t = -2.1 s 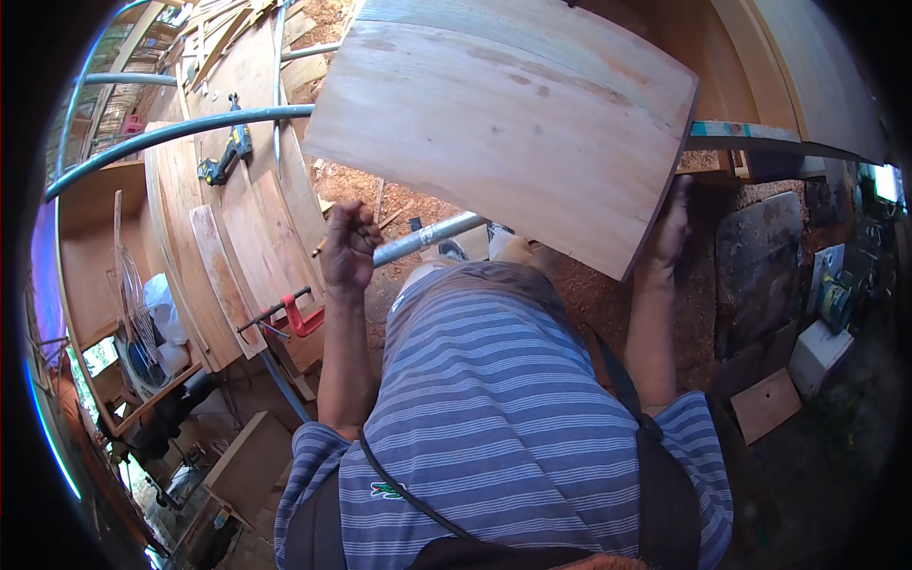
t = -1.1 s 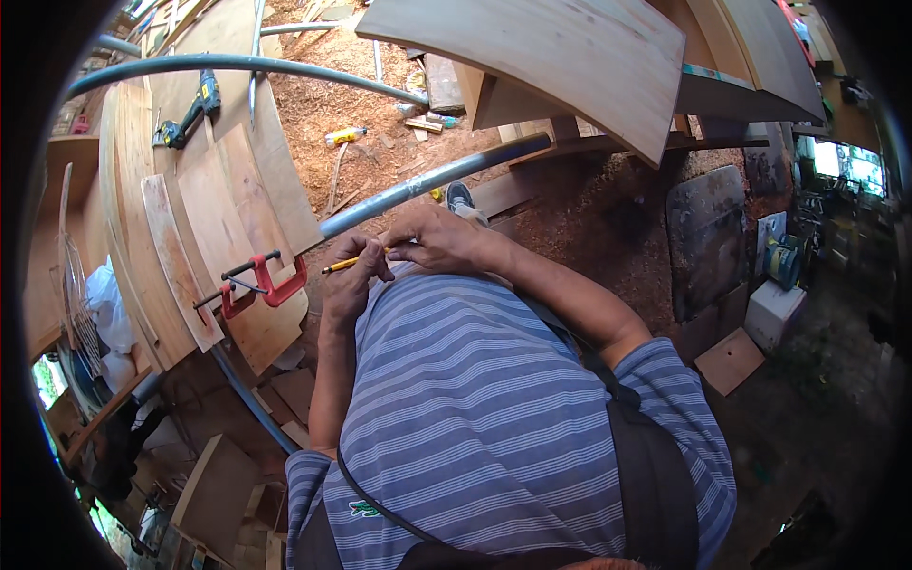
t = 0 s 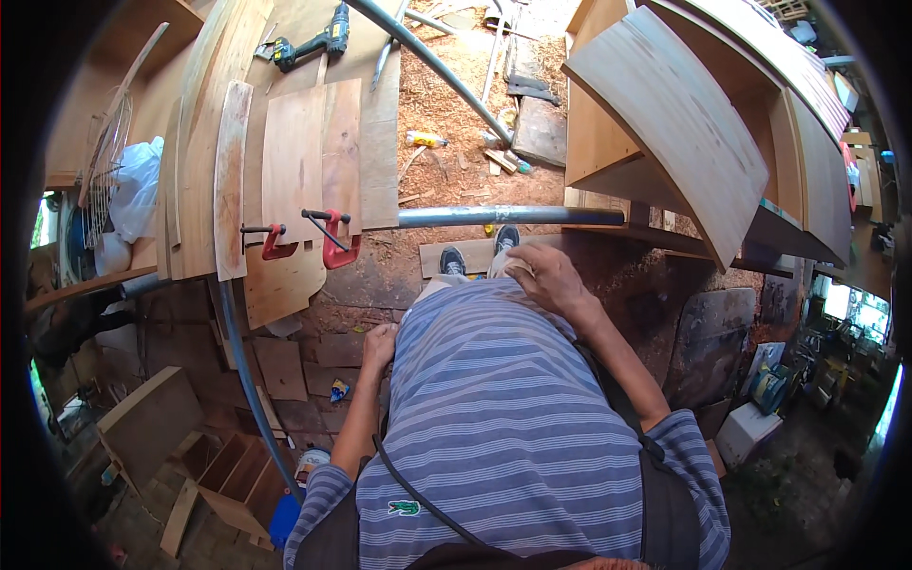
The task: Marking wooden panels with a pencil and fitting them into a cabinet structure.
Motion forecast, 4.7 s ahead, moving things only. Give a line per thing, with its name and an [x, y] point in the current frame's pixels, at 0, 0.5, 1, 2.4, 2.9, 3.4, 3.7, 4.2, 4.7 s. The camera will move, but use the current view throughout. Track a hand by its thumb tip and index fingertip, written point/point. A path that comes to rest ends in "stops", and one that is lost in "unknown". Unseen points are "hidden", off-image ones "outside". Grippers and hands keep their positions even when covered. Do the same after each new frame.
light wooden panel: [677, 125] [682, 127] [680, 123] [740, 72] [731, 71] [703, 70] [698, 101] [685, 128] [678, 130]
left hand: [394, 323]/[397, 330] [399, 326]/[400, 328] [398, 328]/[397, 332] [406, 346]/[407, 355] [401, 348]/[407, 344] [399, 325]/[408, 326] [399, 337]/[404, 337] [399, 335]/[399, 337] [391, 344]/[398, 334]
right hand: [515, 273]/[512, 253] [596, 130]/[629, 77] [623, 123]/[626, 83] [747, 136]/[762, 89] [742, 132]/[752, 85] [721, 130]/[728, 83] [693, 138]/[691, 91] [647, 147]/[641, 106] [630, 146]/[625, 109]

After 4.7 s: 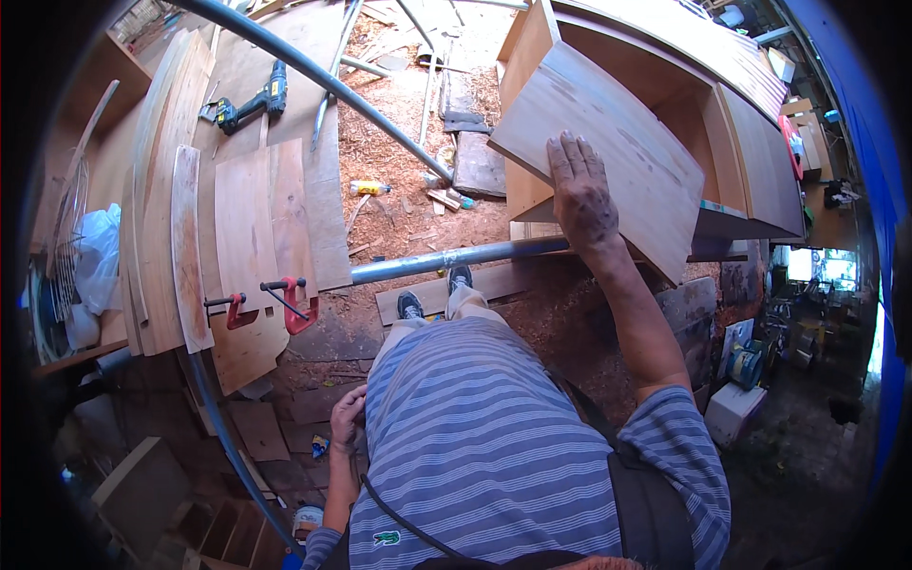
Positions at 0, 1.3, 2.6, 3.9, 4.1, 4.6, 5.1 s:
left hand: [362, 398]/[366, 387] [369, 378]/[363, 374] [347, 342]/[344, 335] [475, 151]/[477, 156] [441, 239]/[439, 242] [387, 329]/[381, 330] [370, 351]/[362, 352]
right hand: [564, 178]/[556, 142] [635, 255]/[665, 223] [617, 267]/[651, 228] [687, 245]/[685, 235] [690, 225]/[697, 217] [666, 208]/[679, 189] [597, 237]/[604, 219]

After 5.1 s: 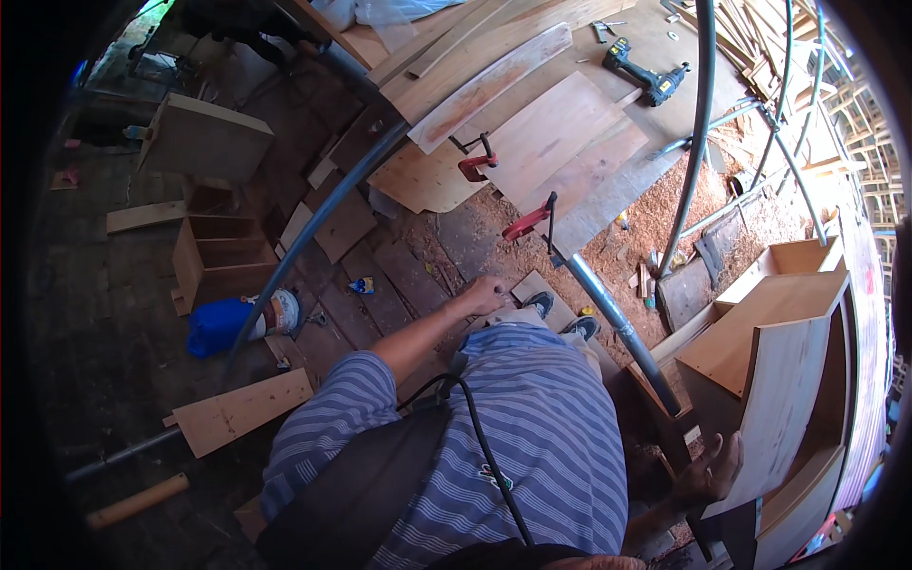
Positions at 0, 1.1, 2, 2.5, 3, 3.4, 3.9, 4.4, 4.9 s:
left hand: [508, 303]/[501, 295] [488, 315]/[477, 301] [485, 320]/[475, 307] [496, 312]/[486, 302] [469, 326]/[461, 319] [466, 308]/[463, 302] [492, 297]/[488, 291] [473, 293]/[472, 284] [483, 283]/[480, 274]
right hand: [722, 439]/[735, 436] [657, 392]/[671, 382] [649, 389]/[664, 378] [653, 385]/[668, 372] [670, 372]/[683, 363] [686, 407]/[714, 401] [696, 432]/[739, 433] [691, 410]/[731, 405] [694, 404]/[734, 401]

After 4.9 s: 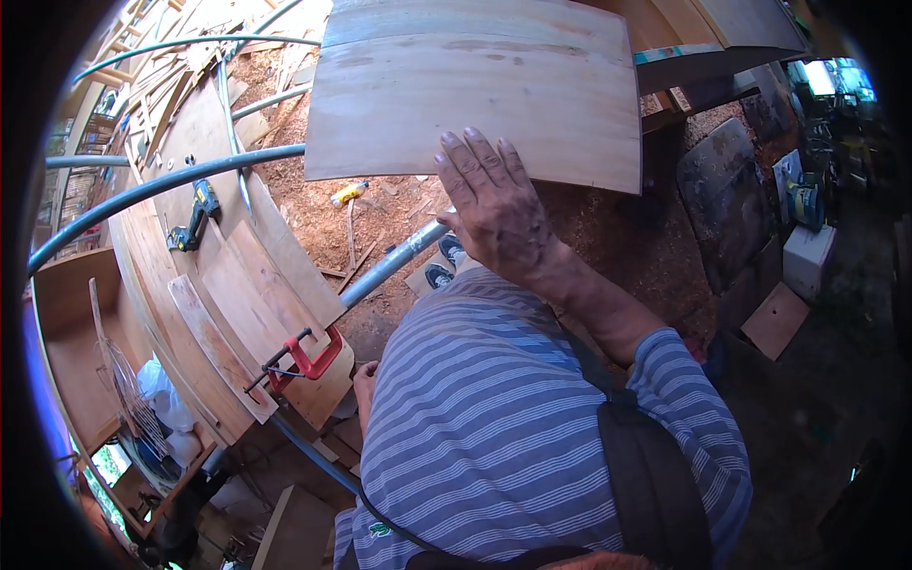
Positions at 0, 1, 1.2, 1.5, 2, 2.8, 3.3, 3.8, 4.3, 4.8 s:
light wooden panel: [477, 93] [477, 93] [474, 80] [475, 85] [476, 82] [474, 82] [475, 82] [414, 101] [153, 261] [290, 211]
left hand: [384, 367]/[379, 365] [378, 349]/[374, 346] [370, 339]/[367, 336] [366, 333]/[364, 330] [351, 253]/[353, 245] [328, 151]/[342, 139] [333, 143]/[356, 125] [309, 176]/[310, 150] [161, 421]/[129, 415] [350, 283]/[316, 247]
right hand: [449, 220]/[442, 160] [551, 190]/[578, 114] [571, 179]/[609, 108] [600, 149]/[639, 107] [629, 125]/[613, 111] [629, 127]/[608, 109] [629, 122]/[613, 105] [609, 141]/[588, 120] [347, 219]/[355, 167] [319, 186]/[313, 176]

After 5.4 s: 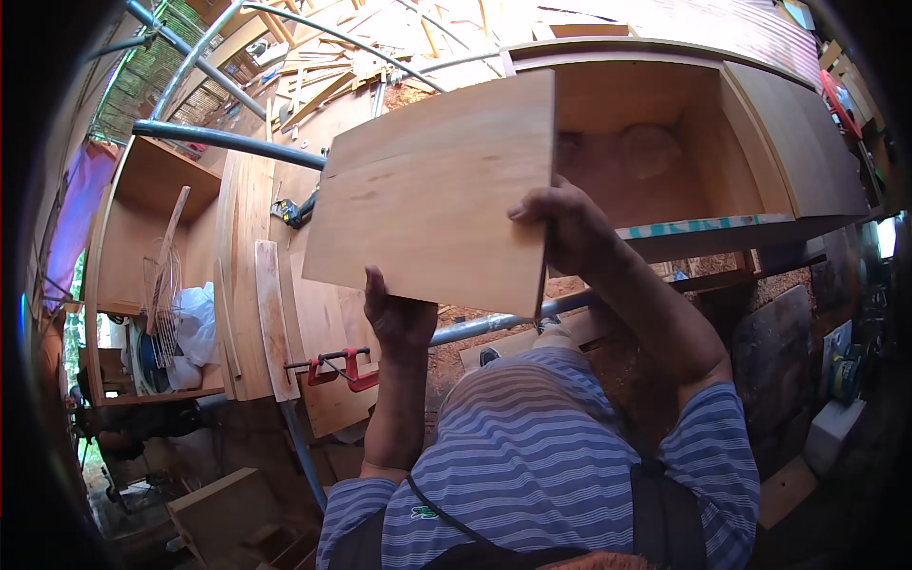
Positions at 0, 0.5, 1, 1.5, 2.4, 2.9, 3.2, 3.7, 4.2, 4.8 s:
light wooden panel: [435, 192] [414, 171] [408, 174] [402, 180] stops
left hand: [362, 273]/[392, 241] [388, 236]/[389, 224] [381, 232]/[382, 219] [377, 240]/[377, 226] stops
right hand: [518, 201]/[499, 195] [578, 186]/[575, 163] [651, 218]/[653, 193] [646, 225]/[650, 194] [646, 226]/[650, 195] [587, 252]/[579, 208] [535, 275]/[517, 221] [539, 254]/[516, 225] stops

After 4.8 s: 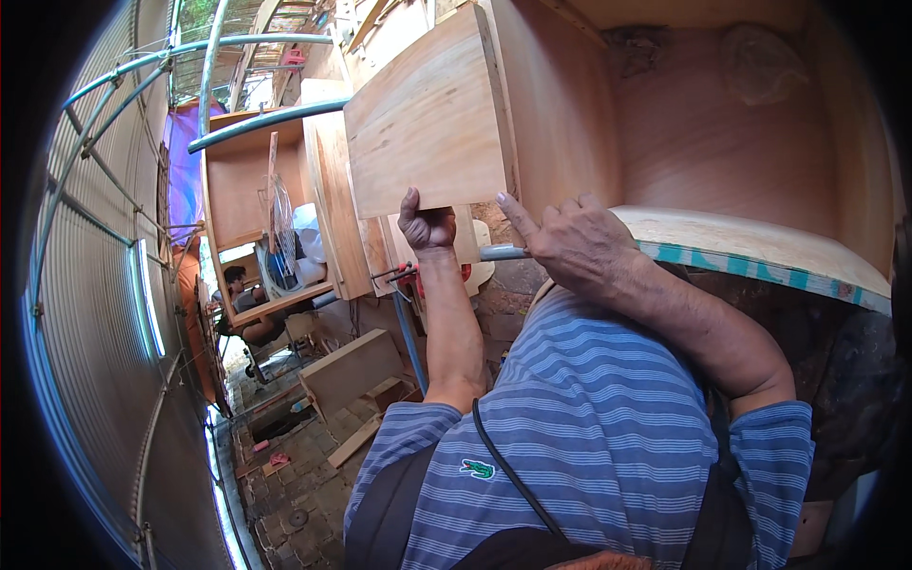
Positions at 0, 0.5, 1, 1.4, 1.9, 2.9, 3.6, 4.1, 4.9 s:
light wooden panel: [428, 125] [431, 123] [421, 110] [400, 113] [392, 122] [392, 159] [393, 180] [387, 192] [371, 207]
left hand: [408, 193]/[413, 173] [412, 190]/[414, 176] [417, 201]/[424, 178] [414, 198]/[417, 176] [405, 191]/[409, 169] [406, 205]/[406, 189] [409, 217]/[406, 201] [403, 221]/[397, 210] [389, 229]/[380, 219]
right hand: [541, 233]/[510, 195] [540, 237]/[511, 195] [551, 246]/[553, 187] [560, 240]/[565, 186] [563, 236]/[569, 180] [577, 228]/[572, 176] [597, 217]/[576, 171] [606, 215]/[590, 171] [602, 209]/[605, 172]

